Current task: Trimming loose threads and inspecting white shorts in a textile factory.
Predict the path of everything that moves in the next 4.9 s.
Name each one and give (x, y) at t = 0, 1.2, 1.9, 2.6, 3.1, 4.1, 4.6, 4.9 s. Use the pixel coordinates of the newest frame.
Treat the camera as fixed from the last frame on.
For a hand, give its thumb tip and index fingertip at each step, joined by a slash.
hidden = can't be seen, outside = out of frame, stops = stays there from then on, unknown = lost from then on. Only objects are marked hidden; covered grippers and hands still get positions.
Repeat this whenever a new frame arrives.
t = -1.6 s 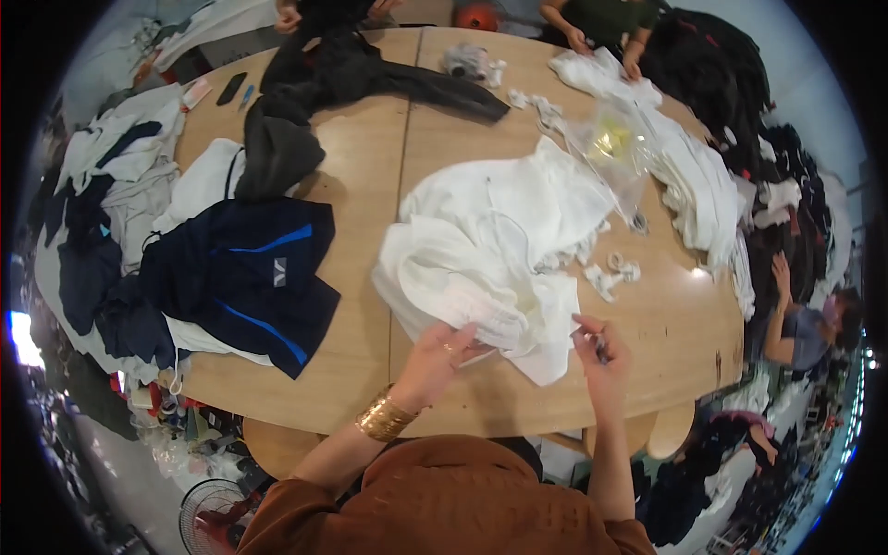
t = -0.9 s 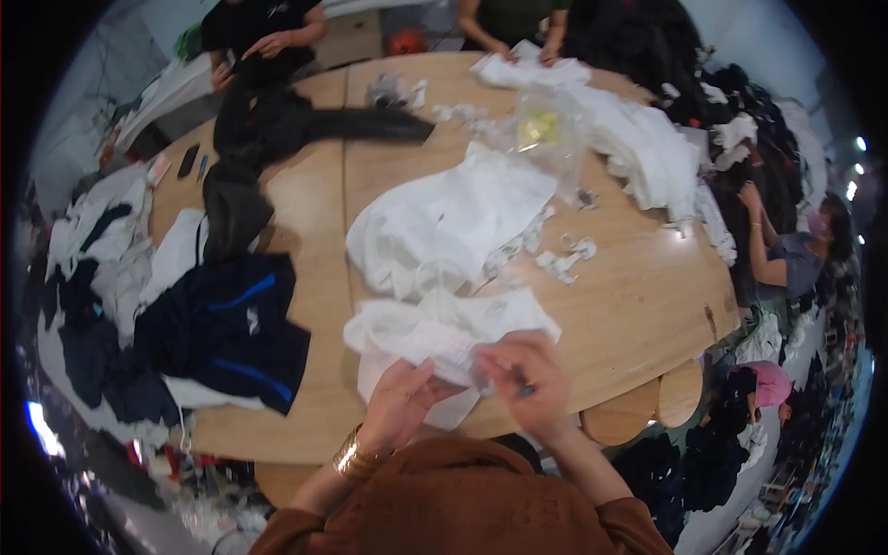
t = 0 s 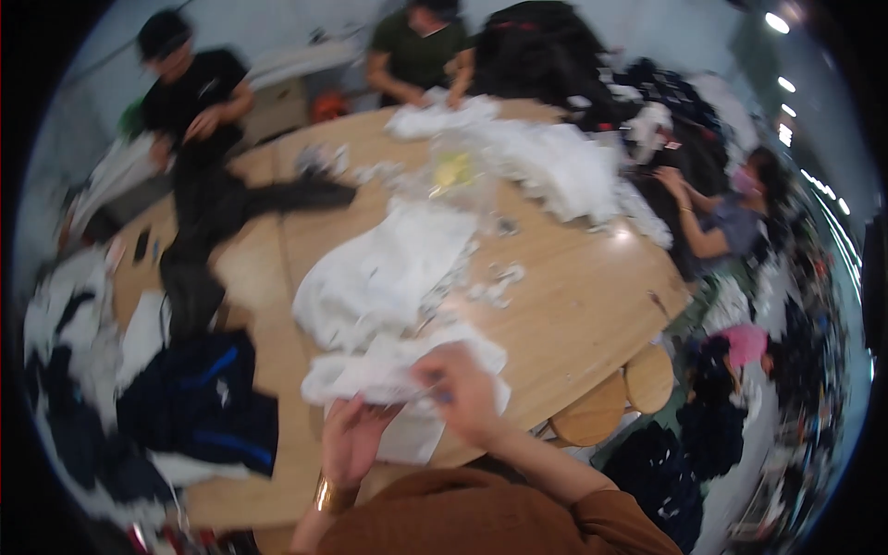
white shorts: (395, 377) (337, 408) (342, 403) (346, 396) stops
thread snips: (440, 390) (409, 395) (407, 398) (428, 395) (425, 396) (426, 391) (414, 400) (415, 401)
left hand: (358, 399)/(371, 375) (354, 435)/(353, 396) (358, 435)/(358, 399) (358, 426)/(362, 393) (355, 419)/(361, 388) (362, 421)/(362, 388) stops
right hand: (427, 384)/(419, 366) (419, 397)/(397, 374) (416, 401)/(396, 378) (413, 414)/(398, 389) (412, 411)/(421, 384) (414, 404)/(420, 381) (405, 410)/(407, 383) (406, 413)/(407, 386)

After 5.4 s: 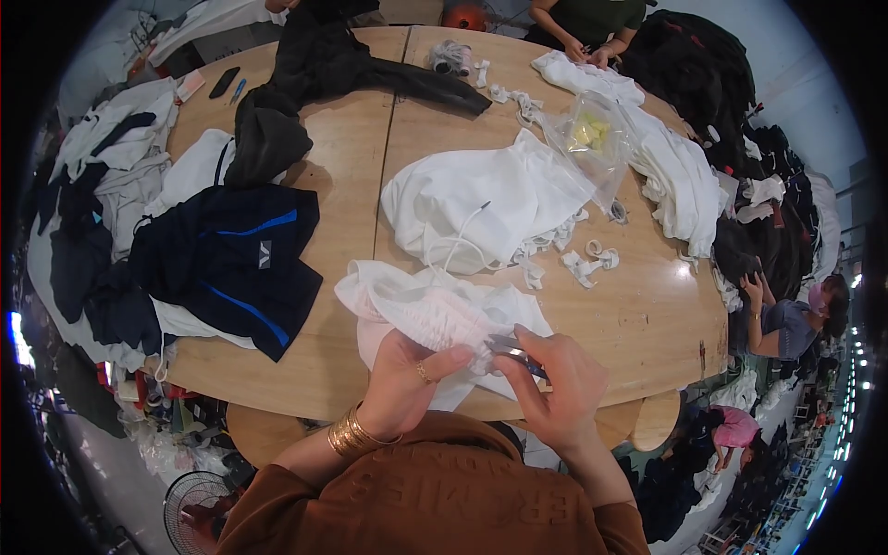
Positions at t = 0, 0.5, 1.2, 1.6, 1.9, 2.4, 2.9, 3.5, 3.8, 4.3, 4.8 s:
white shorts: (438, 316) (446, 325) (440, 326) (448, 332) (456, 331) (461, 339) (484, 357) (486, 365) (484, 366) (459, 357) (452, 359)
thread snips: (518, 355) (554, 345) (517, 382) (566, 360) (538, 385) (543, 362) (622, 338) (618, 338) (603, 329) (508, 378) (501, 384)
left hand: (462, 352)/(462, 311) (462, 356)/(473, 321) (435, 329)/(448, 313) (455, 365)/(469, 354) (466, 377)/(478, 361) (472, 384)/(484, 362) (429, 402)/(439, 378) (429, 398)/(442, 376) (458, 400)/(466, 377) (459, 367)/(464, 368) (469, 371)/(462, 372)
right hand: (501, 361)/(521, 334) (513, 354)/(529, 326) (489, 375)/(490, 366) (520, 358)/(519, 338) (504, 377)/(497, 353) (513, 367)/(522, 349) (585, 341)/(589, 348) (584, 339)/(584, 346) (566, 327)/(565, 338) (496, 385)/(505, 347) (490, 394)/(500, 360)

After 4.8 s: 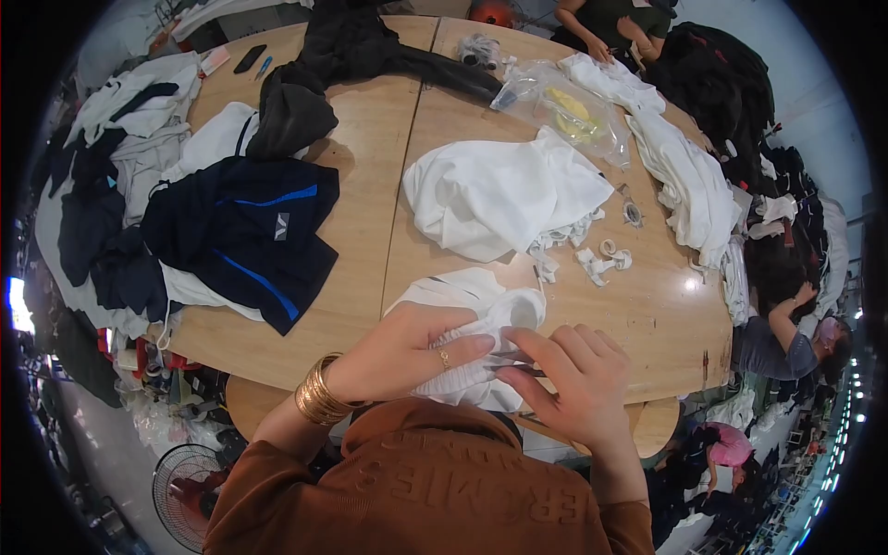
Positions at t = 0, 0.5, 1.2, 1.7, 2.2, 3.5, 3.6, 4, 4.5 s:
white shorts: (472, 333) (477, 329) (486, 328) (476, 335) (467, 338) (459, 342) (460, 349) (470, 336) (477, 346)
thread snips: (519, 362) (556, 369) (532, 347) (541, 348) (517, 351) (552, 340) (534, 340) (615, 292) (614, 313)
left hand: (490, 345)/(480, 349) (483, 333)/(480, 344) (470, 320)/(479, 318) (469, 322)/(479, 320) (464, 317)/(471, 315) (471, 326)/(475, 339) (474, 331)/(473, 345) (428, 359)/(433, 345) (435, 365)/(455, 338)
right hand: (506, 372)/(520, 337) (508, 394)/(517, 343) (509, 344)/(514, 328) (521, 368)/(539, 325) (500, 370)/(520, 332) (504, 354)/(520, 318) (492, 355)/(504, 321) (585, 298)/(591, 293) (581, 318)/(585, 291)

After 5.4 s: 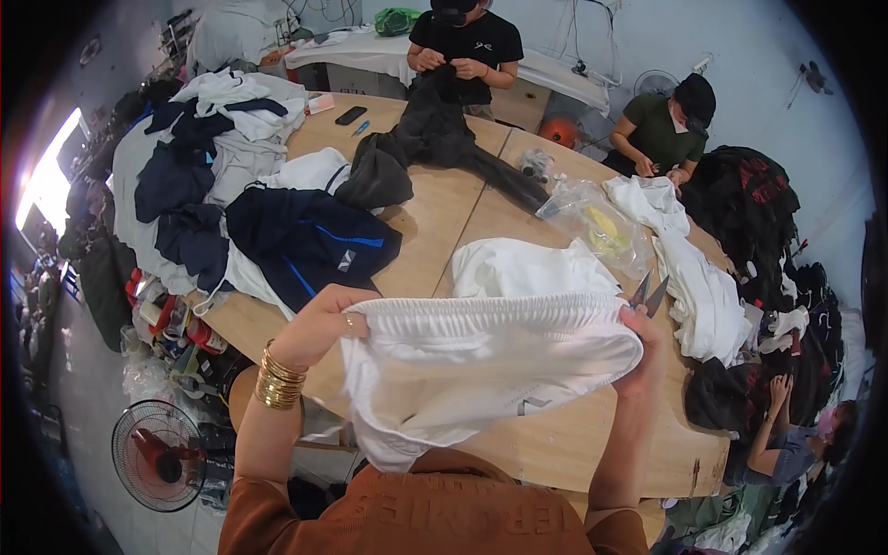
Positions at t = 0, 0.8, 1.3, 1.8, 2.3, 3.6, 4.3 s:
white shorts: (479, 364) (439, 377) (439, 390) (437, 389) (438, 371) (438, 376) (424, 374)
thread snips: (644, 301) (550, 340) (476, 387) (489, 387) (511, 367) (477, 369) (473, 349)
left hand: (362, 334)/(390, 317) (402, 349)/(415, 339) (450, 381)/(458, 365) (457, 381)/(463, 368) (463, 378)/(466, 371) (464, 358)/(462, 366) (414, 398)/(401, 400)
right hand: (627, 310)/(617, 298) (531, 351)/(534, 349) (473, 390)/(479, 379) (479, 380)/(484, 383) (500, 361)/(495, 368) (478, 378)/(491, 373) (458, 357)/(465, 347)

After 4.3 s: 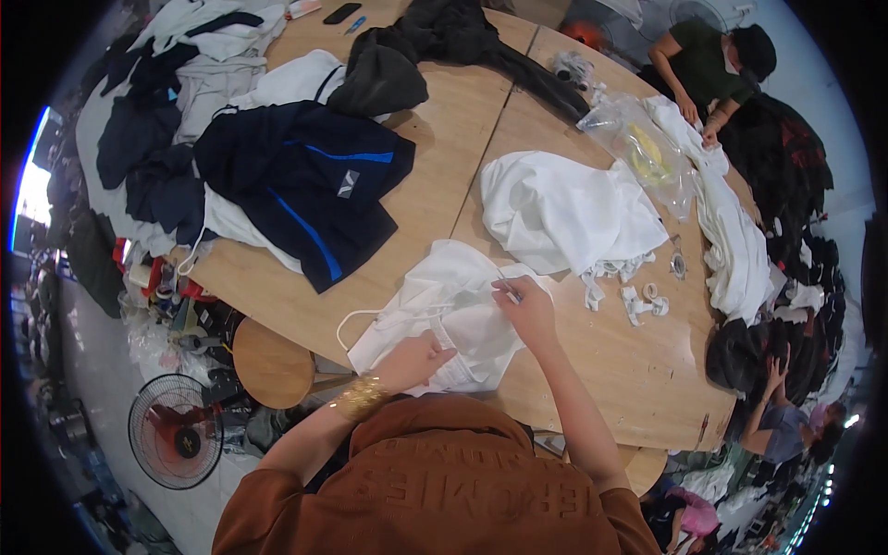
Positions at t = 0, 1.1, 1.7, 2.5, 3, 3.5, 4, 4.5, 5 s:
white shorts: (451, 316) (556, 280) (538, 300) (531, 324) (481, 343) (475, 333) stops
thread snips: (508, 289) (704, 218) (690, 244) (643, 299) (555, 355) (543, 322) (514, 318) stops
left hand: (440, 347)/(425, 347) (430, 295)/(449, 272) (418, 273)/(447, 265) (510, 307)/(523, 303) (504, 316)/(516, 325) (498, 341)/(499, 323) (495, 318)/(496, 311) (487, 305)/(481, 310) (490, 302)/(486, 306)
right hand: (491, 299)/(498, 284) (677, 219)/(678, 209) (671, 249)/(663, 235) (621, 295)/(626, 285) (526, 349)/(523, 336) (521, 320)/(527, 309) (515, 320)/(514, 300) (518, 326)/(532, 316) (518, 331)/(535, 319)

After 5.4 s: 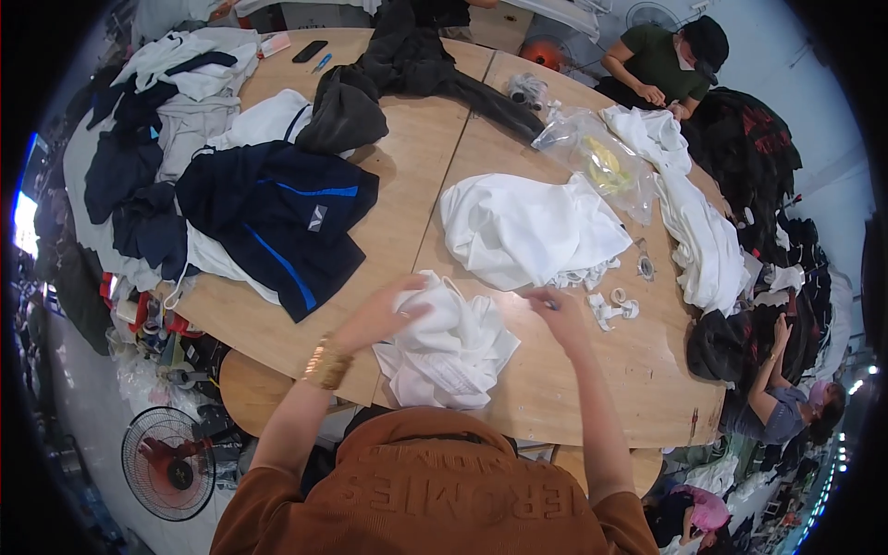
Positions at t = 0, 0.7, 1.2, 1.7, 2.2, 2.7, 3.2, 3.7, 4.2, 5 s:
white shorts: (444, 344) (455, 329) (466, 334) (470, 326) (475, 332) (456, 322) stops
thread snips: (548, 304) (558, 327) (569, 328) (572, 327) (578, 341) (540, 373) (500, 388) (494, 390) (488, 384) (511, 369)
left hand: (423, 313)/(417, 294) (374, 331)/(385, 311) (424, 357)/(429, 322) (470, 366)/(475, 354) (461, 367)/(456, 370) (460, 385)/(449, 382) (451, 400)/(445, 393) (452, 401)/(446, 394) (449, 403)/(444, 395) (434, 409)/(433, 396)
right hand: (528, 306)/(529, 293) (534, 329)/(537, 319) (538, 340)/(544, 337) (547, 337)/(551, 339) (545, 353)/(548, 344) (520, 381)/(538, 348) (489, 394)/(511, 369) (489, 398)/(508, 372) (480, 397)/(498, 376) (492, 381)/(506, 363)

